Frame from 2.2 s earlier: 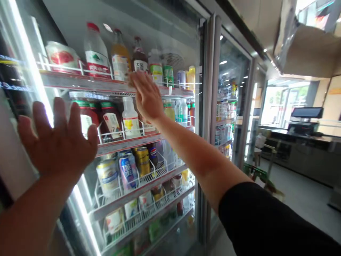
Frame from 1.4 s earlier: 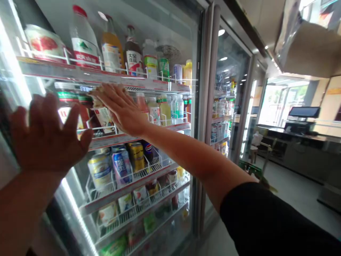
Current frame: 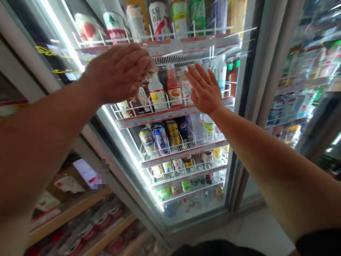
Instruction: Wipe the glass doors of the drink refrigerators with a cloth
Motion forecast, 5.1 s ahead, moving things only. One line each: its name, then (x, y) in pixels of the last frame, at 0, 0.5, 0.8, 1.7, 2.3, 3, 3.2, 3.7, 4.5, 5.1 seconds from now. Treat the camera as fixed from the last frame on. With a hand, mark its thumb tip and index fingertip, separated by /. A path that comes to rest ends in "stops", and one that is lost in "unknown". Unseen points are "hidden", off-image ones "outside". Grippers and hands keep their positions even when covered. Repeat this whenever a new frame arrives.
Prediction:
beige and brown patterned cloth: (143, 71) (120, 58) (120, 62) (142, 41) (157, 41) (184, 78) (186, 78) (189, 40) (182, 51) (171, 51)
left hand: (141, 85)/(146, 62) (124, 80)/(124, 51) (126, 84)/(120, 53) (149, 61)/(139, 26) (176, 71)/(170, 36) (148, 80)/(147, 45) (137, 87)/(129, 55) (139, 86)/(130, 56) (142, 88)/(131, 56) (142, 88)/(132, 57)
right hand: (192, 89)/(182, 74) (197, 88)/(183, 74) (192, 90)/(183, 73) (193, 88)/(182, 70) (188, 90)/(186, 66) (190, 91)/(185, 72) (188, 90)/(185, 71) (192, 53)/(188, 29) (186, 57)/(177, 35) (175, 60)/(167, 45)

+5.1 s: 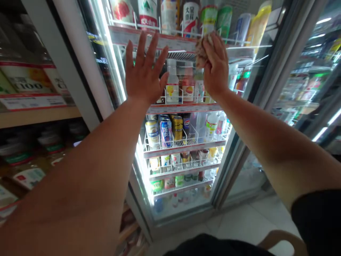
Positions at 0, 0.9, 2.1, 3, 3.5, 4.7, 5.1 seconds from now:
beige and brown patterned cloth: (204, 51) (191, 66) (190, 56) (190, 56) (207, 78) (233, 71) (217, 65)
right hand: (206, 59)/(200, 44) (190, 75)/(188, 56) (184, 70)/(181, 44) (191, 60)/(186, 45) (208, 81)/(204, 66) (233, 69)/(235, 54) (219, 66)/(217, 51)

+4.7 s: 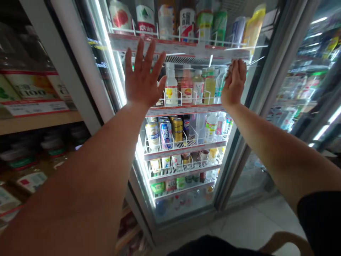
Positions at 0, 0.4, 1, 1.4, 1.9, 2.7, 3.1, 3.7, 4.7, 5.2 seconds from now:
beige and brown patterned cloth: (230, 73) (214, 67) (184, 68) (173, 68) (169, 54) (165, 51) (161, 27) (173, 41) (164, 95) (167, 112)
left hand: (166, 82)/(165, 52) (166, 81)/(165, 52) (165, 81)/(165, 52) (151, 72)/(148, 44) (148, 73)/(142, 45) (141, 81)/(144, 56) (139, 81)/(145, 58) (142, 82)/(144, 58) stops
right hand: (230, 71)/(231, 56) (216, 68)/(213, 53) (186, 75)/(176, 60) (176, 79)/(164, 65) (172, 67)/(163, 52) (163, 63)/(155, 49) (160, 41)/(152, 23) (174, 48)/(168, 34) (169, 105)/(154, 93) (173, 113)/(158, 107)

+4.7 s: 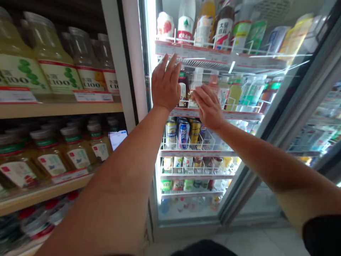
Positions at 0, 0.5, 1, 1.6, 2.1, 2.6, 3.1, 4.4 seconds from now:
beige and brown patterned cloth: (195, 97) (194, 113) (200, 101) (190, 92) (194, 91) (195, 85) (202, 58) (182, 117)
left hand: (178, 84)/(183, 63) (177, 84)/(182, 63) (178, 84)/(184, 62) (190, 93)/(197, 70) (191, 94)/(198, 87) (207, 102)/(213, 83) (214, 79)/(221, 61) (185, 128)/(199, 119)
right hand: (196, 107)/(186, 94) (199, 115)/(187, 107) (203, 108)/(192, 99) (192, 85)/(197, 51) (220, 106)/(221, 88) (221, 109)/(222, 91) (221, 110)/(220, 94) (216, 113)/(220, 97)

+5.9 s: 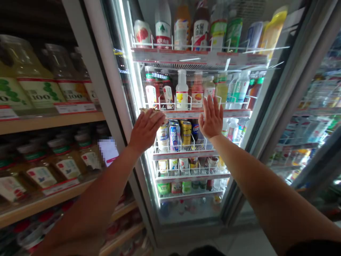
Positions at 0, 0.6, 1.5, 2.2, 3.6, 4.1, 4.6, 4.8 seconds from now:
beige and brown patterned cloth: (151, 115) (167, 128) (175, 123) (178, 112) (181, 97) (183, 110) (186, 113) (199, 97)
left hand: (157, 130)/(169, 122) (165, 135)/(178, 129) (174, 131)/(187, 124) (191, 125)/(186, 104) (161, 128)/(161, 113) stops
right hand: (201, 115)/(203, 98) (201, 115)/(203, 98) (201, 115)/(203, 98) (191, 120)/(194, 102) (174, 115)/(173, 97) (179, 118)/(174, 108) (182, 119)/(180, 103) (190, 114)/(193, 96)

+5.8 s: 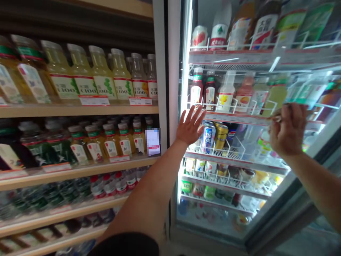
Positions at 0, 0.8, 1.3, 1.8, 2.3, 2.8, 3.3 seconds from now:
beige and brown patterned cloth: (285, 116) (329, 117) (289, 92) (265, 80) (226, 94) (212, 95) (233, 80)
right hand: (270, 125)/(283, 104) (305, 121)/(337, 102) (278, 102)/(295, 80) (249, 94)/(254, 75) (224, 107)/(221, 86) (212, 110)/(202, 92) (227, 99)/(220, 79)

